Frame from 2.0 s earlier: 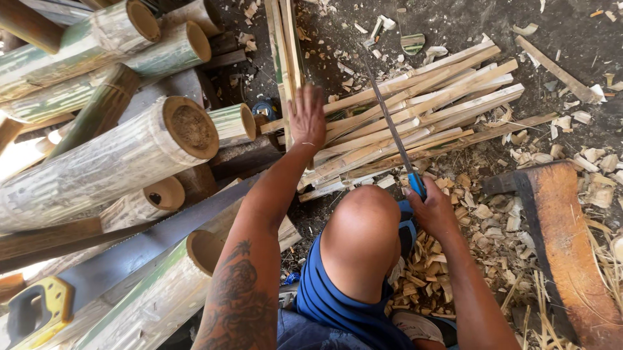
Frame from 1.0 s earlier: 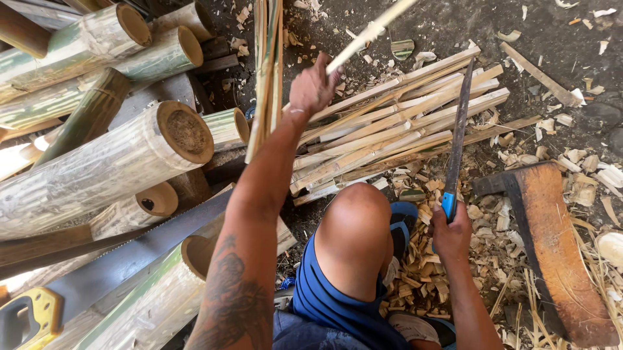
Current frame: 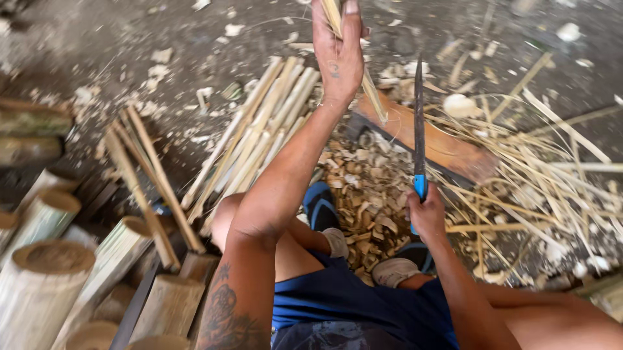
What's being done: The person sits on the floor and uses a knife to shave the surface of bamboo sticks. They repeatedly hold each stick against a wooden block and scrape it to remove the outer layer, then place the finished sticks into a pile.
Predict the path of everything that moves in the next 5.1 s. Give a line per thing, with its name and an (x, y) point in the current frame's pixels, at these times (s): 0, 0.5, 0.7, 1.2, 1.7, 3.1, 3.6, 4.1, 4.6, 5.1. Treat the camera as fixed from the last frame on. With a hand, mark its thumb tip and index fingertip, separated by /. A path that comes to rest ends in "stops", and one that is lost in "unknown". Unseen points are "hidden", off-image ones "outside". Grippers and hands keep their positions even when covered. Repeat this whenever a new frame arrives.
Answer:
long knife with blue handle: (420, 144) (446, 131) (497, 84) (464, 134) (435, 132) (431, 137) (429, 152) (443, 103) (440, 101) (412, 109)
pale split bamboo stick: (349, 49) (441, 55) (468, 56) (500, 46) (473, 42) (461, 25) (447, 46) (447, 85) (451, 84) (405, 72)
left hand: (350, 13)/(347, 9) (460, 9)/outside (491, 45)/outside (519, 43)/outside (502, 30)/outside (477, 14)/outside (440, 7)/outside (449, 97)/(460, 70) (458, 108)/(462, 75) (425, 93)/(432, 78)
right hand: (410, 191)/(415, 190) (443, 197)/(453, 184) (475, 170)/(490, 150) (464, 150)/(475, 135) (441, 168)/(448, 164) (421, 160)/(430, 159) (423, 196)/(428, 194) (445, 177)/(454, 164) (437, 177)/(439, 168) (419, 165)/(428, 149)

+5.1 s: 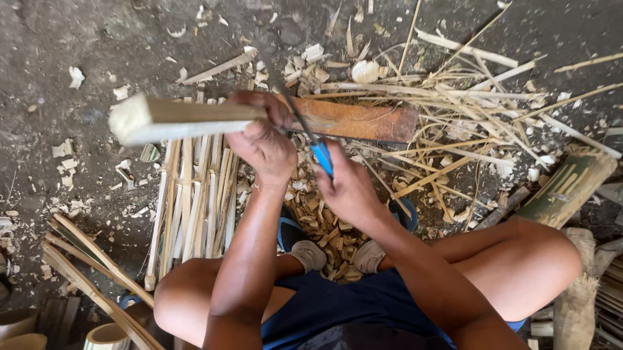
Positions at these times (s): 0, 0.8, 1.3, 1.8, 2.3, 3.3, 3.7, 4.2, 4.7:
long knife with blue handle: (298, 117) (310, 148) (329, 142) (341, 131) (330, 114) (335, 85) (312, 115) (328, 124) (310, 118)
pale split bamboo stick: (229, 117) (213, 119) (189, 112) (176, 112) (220, 89) (237, 98) (241, 81) (221, 92) (216, 102)
left hand: (253, 132)/(266, 105) (221, 128)/(232, 107) (200, 122)/(214, 101) (185, 119)/(198, 100) (219, 89)/(214, 66) (252, 98)/(258, 75) (249, 83)/(252, 62) (232, 94)/(242, 69) (231, 112)/(250, 95)
right hand: (329, 165)/(330, 147) (328, 165)/(332, 151) (337, 162)/(341, 152) (348, 174)/(355, 167) (351, 178)/(356, 165) (347, 151)/(347, 145) (333, 152)/(333, 139) (347, 165)/(356, 154) (326, 164)/(330, 152)

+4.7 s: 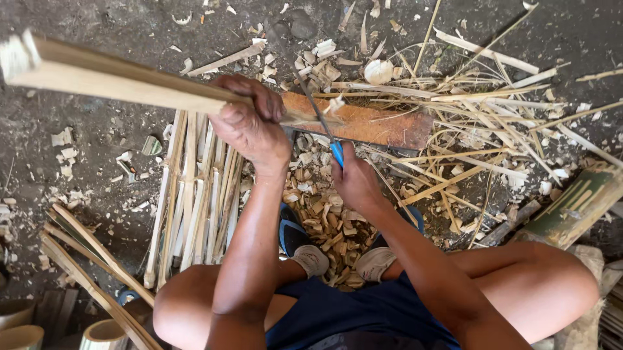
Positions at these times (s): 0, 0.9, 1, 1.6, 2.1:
long knife with blue handle: (317, 112) (337, 118) (332, 118) (349, 130) (371, 142)
pale split bamboo stick: (214, 100) (240, 78) (244, 69) (253, 63) (287, 21)
left hand: (231, 113)/(252, 91) (263, 91)/(274, 77) (263, 81)/(270, 69) (279, 74)/(276, 60) (253, 43)/(248, 21)
right hand: (333, 161)/(337, 149) (347, 161)/(356, 148) (344, 159)/(350, 151) (358, 185)/(368, 173) (371, 187)/(376, 188)

